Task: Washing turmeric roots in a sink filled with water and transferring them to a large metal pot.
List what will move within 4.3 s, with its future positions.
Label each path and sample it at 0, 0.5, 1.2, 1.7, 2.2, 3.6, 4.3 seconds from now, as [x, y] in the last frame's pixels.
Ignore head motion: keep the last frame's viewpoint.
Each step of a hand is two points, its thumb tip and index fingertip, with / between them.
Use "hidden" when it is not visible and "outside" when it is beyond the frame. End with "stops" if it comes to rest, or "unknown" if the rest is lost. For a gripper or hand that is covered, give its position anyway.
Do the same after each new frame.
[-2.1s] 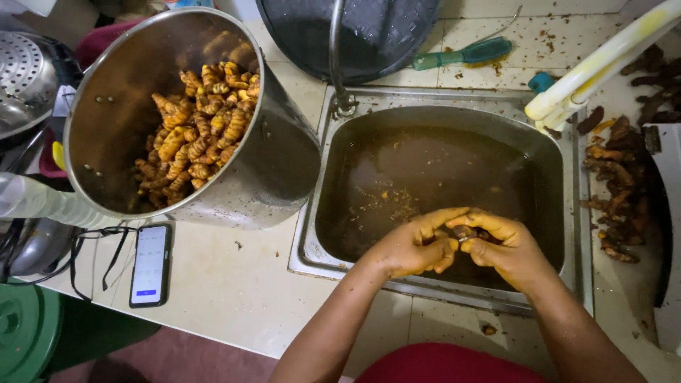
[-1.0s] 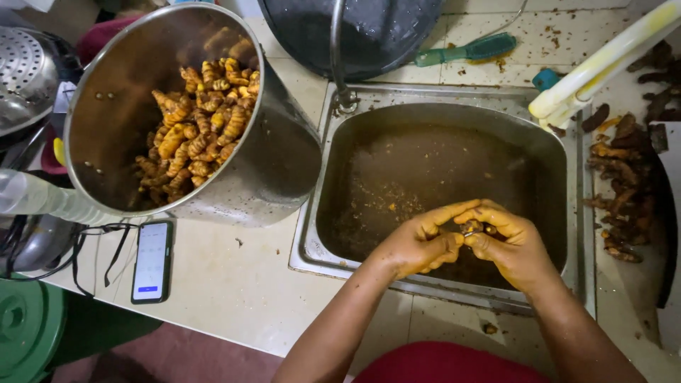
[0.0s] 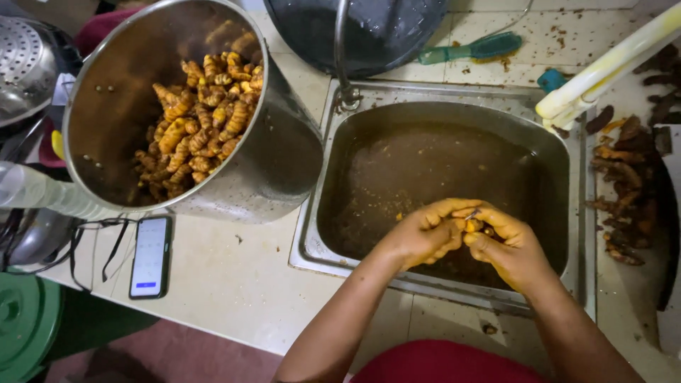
small paring knife: [464, 220] [466, 234] [445, 215] [434, 205] [455, 222] hidden hidden
small orange turmeric root: [475, 226] [475, 229] [469, 222] [461, 209] [466, 215] [473, 210] [472, 211]
left hand: [457, 228]/[479, 204] [460, 239]/[477, 210] [427, 230]/[421, 212] [433, 211]/[440, 198] [455, 225]/[466, 193] [459, 209]/[474, 187] [457, 219]/[467, 191]
right hand: [473, 239]/[469, 211] [472, 237]/[462, 220] [456, 223]/[465, 226] [459, 215]/[455, 200] [468, 217]/[457, 210] [479, 213]/[467, 204] [480, 209]/[466, 198]

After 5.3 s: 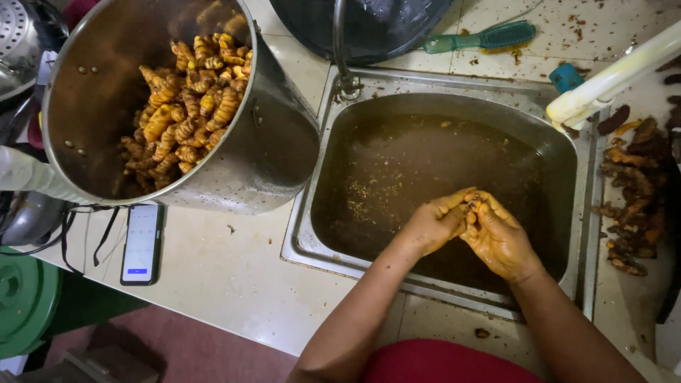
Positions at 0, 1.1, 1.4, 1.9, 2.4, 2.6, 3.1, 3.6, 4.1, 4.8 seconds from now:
left hand: [462, 208]/[473, 189] [453, 213]/[455, 196] [450, 215]/[459, 200] [453, 215]/[460, 202] [447, 210]/[456, 199] [444, 213]/[456, 197] [466, 213]/[469, 205] [459, 208]/[466, 192] [457, 218]/[454, 188] [468, 210]/[473, 191]
right hand: [484, 207]/[472, 200] [468, 208]/[456, 187] [463, 214]/[456, 193] [464, 209]/[459, 198] [466, 209]/[459, 193] [468, 209]/[460, 191] [475, 207]/[468, 197] [473, 206]/[467, 185] [471, 210]/[466, 195] [478, 210]/[473, 200]

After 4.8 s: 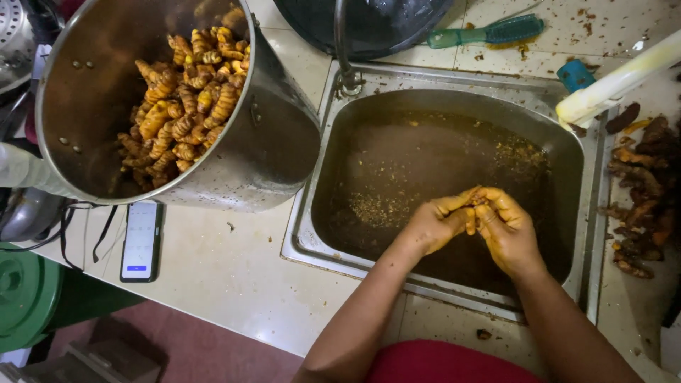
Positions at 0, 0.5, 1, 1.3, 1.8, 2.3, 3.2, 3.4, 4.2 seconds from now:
left hand: [471, 207]/[476, 188] [461, 199]/[468, 181] [462, 210]/[471, 184] [465, 203]/[472, 185] [469, 205]/[478, 183] [421, 206]/[417, 191] [456, 212]/[466, 198] [461, 211]/[469, 202] [466, 209]/[474, 198]
right hand: [480, 207]/[476, 197] [478, 206]/[470, 187] [477, 202]/[465, 189] [480, 207]/[472, 196] [483, 207]/[472, 196] [480, 235]/[476, 233] [474, 205]/[469, 194] [478, 207]/[473, 194] [486, 205]/[479, 192]

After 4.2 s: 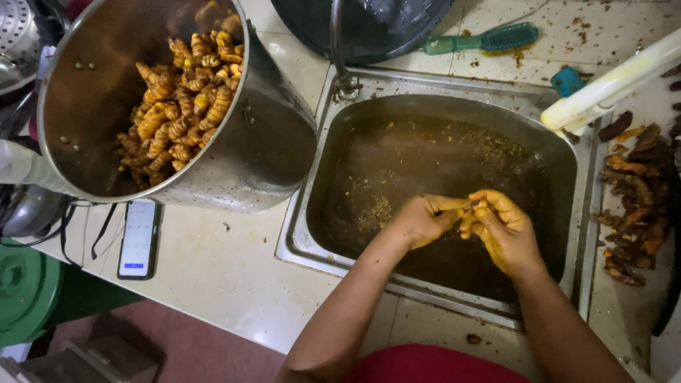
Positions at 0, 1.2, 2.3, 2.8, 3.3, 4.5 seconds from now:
small orange turmeric root: [476, 205] [479, 205] [479, 207] [483, 206] [478, 211] [476, 224]
left hand: [460, 214]/[468, 204] [472, 211]/[475, 201] [469, 215]/[469, 175] [472, 208]/[481, 183] [466, 222]/[477, 189] [431, 210]/[431, 198]
right hand: [480, 211]/[474, 198] [485, 208]/[475, 193] [483, 211]/[473, 197] [489, 206]/[473, 193] [482, 210]/[464, 198] [466, 232]/[470, 228]

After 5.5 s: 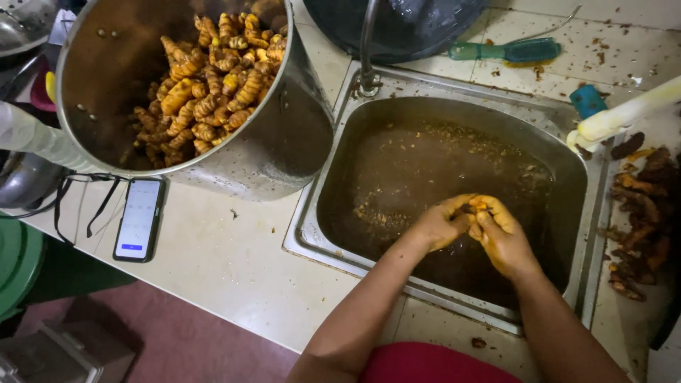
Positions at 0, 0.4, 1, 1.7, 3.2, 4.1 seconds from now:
small paring knife: hidden hidden hidden [446, 194] [414, 209] [419, 231]
small orange turmeric root: [478, 209] [493, 203] [494, 206] [468, 218] hidden hidden
left hand: [471, 217]/[475, 198] [488, 213]/[491, 192] [483, 206]/[494, 188] [448, 211]/[445, 198] [413, 216]/[409, 206] [421, 225]/[433, 214]
right hand: [479, 213]/[472, 200] [497, 206]/[490, 203] [498, 209]/[492, 202] [460, 227]/[462, 214] [440, 236]/[437, 233] [478, 232]/[462, 206]

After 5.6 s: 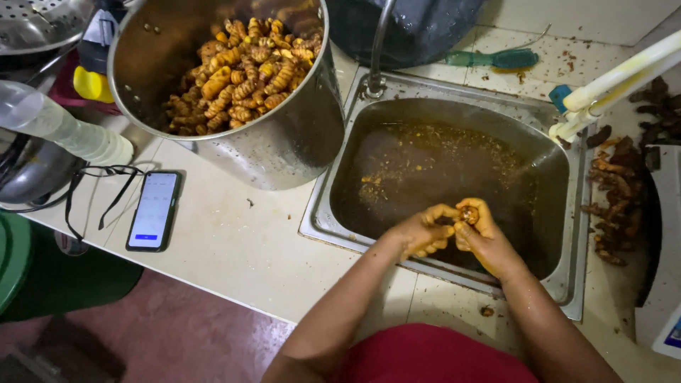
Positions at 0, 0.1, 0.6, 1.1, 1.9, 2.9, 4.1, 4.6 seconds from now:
small paring knife: [451, 221] [451, 222] [461, 217] [458, 213] [453, 207] [449, 206] [455, 204] hidden
knobby brown turmeric root: [468, 215] [468, 218] [480, 214] [478, 209] [474, 202] [471, 205] [470, 198] [475, 200]
left hand: [451, 230]/[460, 218] [452, 228]/[459, 218] [463, 223]/[471, 213] [423, 218]/[426, 209] [457, 212]/[466, 199] [457, 211]/[462, 204] [453, 206]/[459, 190] [459, 206]/[463, 199]
right hand: [458, 224]/[459, 208] [458, 223]/[458, 211] [469, 218]/[472, 206] [465, 224]/[469, 220] [464, 210]/[472, 198] [463, 209]/[465, 201] [478, 194]/[464, 181] [465, 202]/[466, 195]

